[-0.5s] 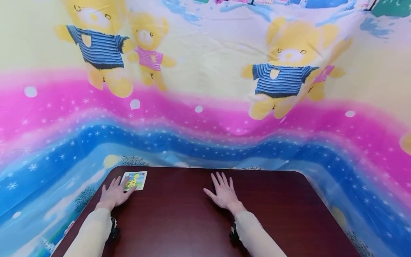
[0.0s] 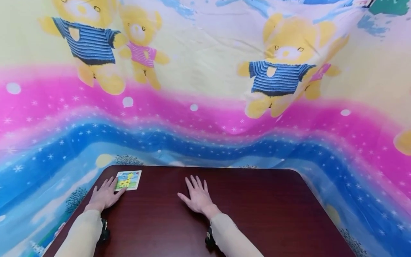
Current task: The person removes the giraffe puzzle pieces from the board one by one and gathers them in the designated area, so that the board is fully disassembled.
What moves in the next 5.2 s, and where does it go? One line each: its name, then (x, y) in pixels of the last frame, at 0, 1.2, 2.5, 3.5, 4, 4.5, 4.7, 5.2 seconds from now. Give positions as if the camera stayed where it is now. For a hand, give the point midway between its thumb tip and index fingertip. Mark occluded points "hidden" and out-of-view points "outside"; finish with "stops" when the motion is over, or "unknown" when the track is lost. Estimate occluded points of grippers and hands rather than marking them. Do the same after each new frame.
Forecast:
giraffe puzzle board: (128, 181) (159, 199) (168, 204) stops
blue sky corner puzzle piece: (123, 176) (153, 192) (162, 198) stops
giraffe head puzzle piece: (130, 176) (161, 193) (170, 198) hidden hidden hidden hidden hidden
blue corner puzzle piece with red mark: (136, 175) (168, 192) hidden hidden hidden hidden hidden hidden
left hand: (122, 183) (154, 201) (162, 207) stops
right hand: (184, 187) (173, 199) (175, 198) (166, 199) stops

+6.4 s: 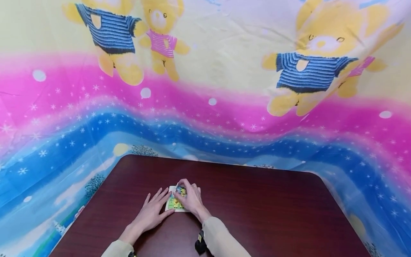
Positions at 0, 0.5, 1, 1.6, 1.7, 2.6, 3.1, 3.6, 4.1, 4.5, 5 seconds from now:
blue sky corner puzzle piece: (179, 189) (179, 190) (179, 191) (172, 194) (172, 195) (171, 195) (170, 196) (171, 194) (202, 179) (225, 177) (224, 180)
left hand: (175, 202) (176, 211) (176, 211) (171, 208) (171, 208) (166, 205) (167, 206) (168, 206) (172, 203) stops
right hand: (177, 190) (177, 190) (177, 192) (177, 195) (178, 194) (174, 196) (172, 198) (174, 194) (205, 181) (229, 179) (228, 181)

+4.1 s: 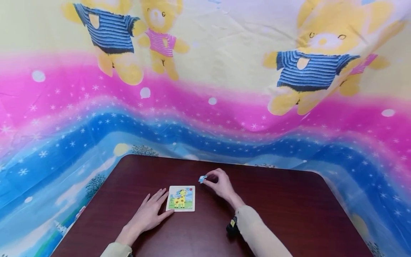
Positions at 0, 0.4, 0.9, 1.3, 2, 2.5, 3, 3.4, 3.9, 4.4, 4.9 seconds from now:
blue sky corner puzzle piece: (202, 179) (226, 177) (224, 180) stops
giraffe head puzzle piece: (182, 192) (182, 192) (182, 192) (182, 192) (182, 192) (184, 195) (186, 197) (187, 198) (192, 196) stops
right hand: (206, 180) (229, 178) (228, 181) (224, 180) (188, 195) (183, 197) (185, 200) (188, 200) (193, 198) (193, 199) (196, 198)

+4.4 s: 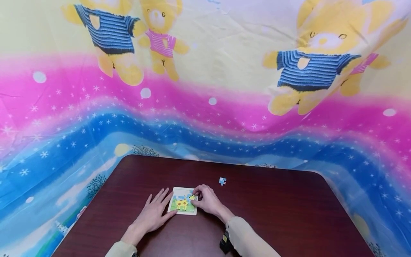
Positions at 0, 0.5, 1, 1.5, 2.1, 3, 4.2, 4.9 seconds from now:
giraffe head puzzle piece: (193, 198) (195, 196) (196, 196) (197, 196) (198, 196) (239, 181) hidden (245, 184)
right hand: (193, 200) (196, 198) (196, 198) (198, 198) (199, 198) (242, 183) (233, 180) (193, 197)

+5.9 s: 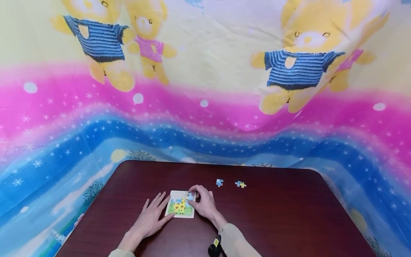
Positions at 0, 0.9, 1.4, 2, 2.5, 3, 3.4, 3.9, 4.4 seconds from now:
blue corner puzzle piece with red mark: (190, 196) (191, 196) (208, 186) (247, 185) (261, 188) stops
right hand: (190, 198) (190, 198) (208, 189) (248, 186) (264, 189) (260, 185) (221, 189) (180, 201) (176, 205)

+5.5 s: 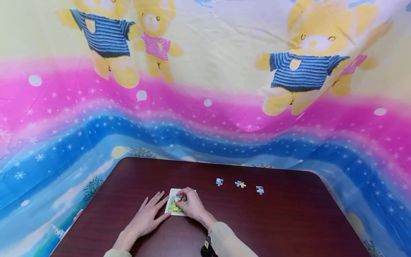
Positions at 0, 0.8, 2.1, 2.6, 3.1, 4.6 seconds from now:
green and blue edge puzzle piece: (178, 201) (204, 193) (218, 203) (217, 204) hidden (218, 204)
right hand: (178, 200) (206, 194) (221, 204) (222, 201) (202, 199) (179, 203)

